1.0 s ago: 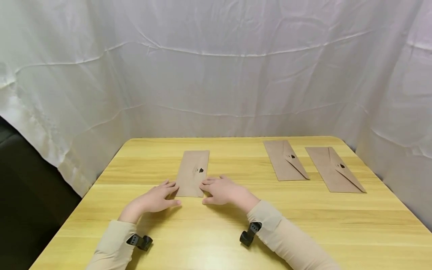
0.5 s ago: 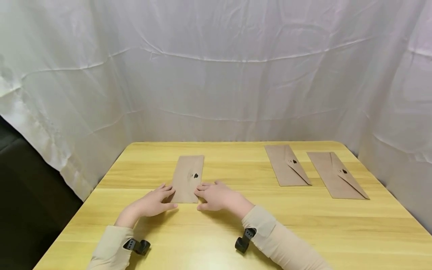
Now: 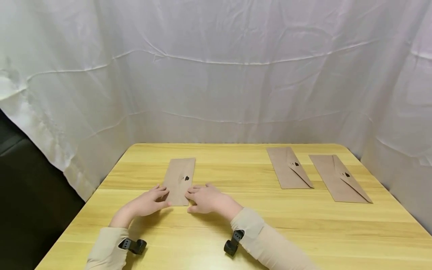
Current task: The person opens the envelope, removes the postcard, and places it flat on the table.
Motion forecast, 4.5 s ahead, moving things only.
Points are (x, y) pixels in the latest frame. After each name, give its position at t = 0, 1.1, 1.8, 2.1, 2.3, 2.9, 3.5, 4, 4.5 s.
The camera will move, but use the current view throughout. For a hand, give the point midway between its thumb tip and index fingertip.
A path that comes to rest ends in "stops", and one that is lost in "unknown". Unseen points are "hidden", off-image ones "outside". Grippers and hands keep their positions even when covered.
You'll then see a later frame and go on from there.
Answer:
brown paper envelope: (178, 181) (158, 183) (149, 185) (145, 186) (142, 186) stops
left hand: (172, 196) (149, 194) (140, 197) (134, 197) (132, 197) (130, 198) unknown
right hand: (187, 202) (161, 205) (152, 208) (145, 211) (142, 210) unknown

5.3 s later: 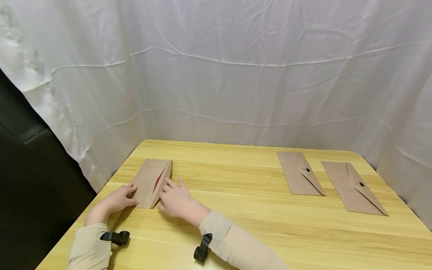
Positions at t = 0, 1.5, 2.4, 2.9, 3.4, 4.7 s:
left hand: (140, 193) (145, 192) (157, 192) (158, 192) (159, 194) (155, 183)

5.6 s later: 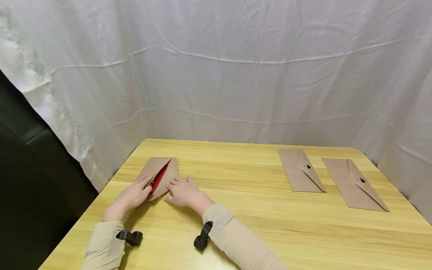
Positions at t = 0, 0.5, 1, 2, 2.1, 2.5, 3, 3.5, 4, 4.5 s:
red postcard with white characters: (159, 178) (159, 178) (161, 177) (162, 178) (162, 178) (163, 179) (163, 179) (165, 178) (167, 178) (169, 178)
right hand: (166, 191) (158, 191) (153, 196) unknown

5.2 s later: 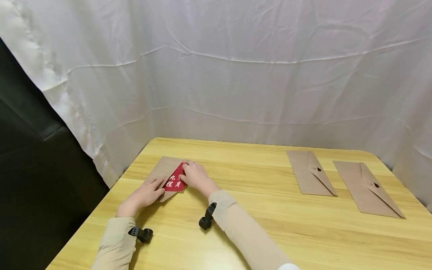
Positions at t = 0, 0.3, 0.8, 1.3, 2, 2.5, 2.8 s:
red postcard with white characters: (175, 177) (175, 177) (176, 178) (177, 178) (183, 178) (186, 178) (188, 179)
right hand: (182, 171) (184, 167) (186, 165) (186, 165) (193, 166) (196, 167) (198, 167)

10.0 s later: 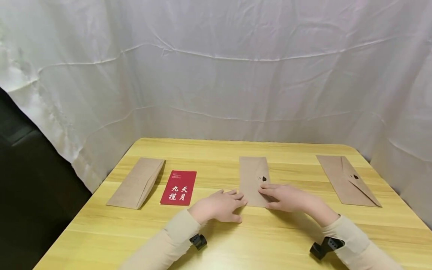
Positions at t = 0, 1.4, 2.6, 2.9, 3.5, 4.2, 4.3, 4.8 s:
brown paper envelope: (254, 181) (242, 188) (224, 188) (219, 189) (214, 188) stops
left hand: (247, 211) (232, 213) (215, 200) unknown
right hand: (263, 198) (252, 207) (231, 208) (227, 208) (219, 207) stops

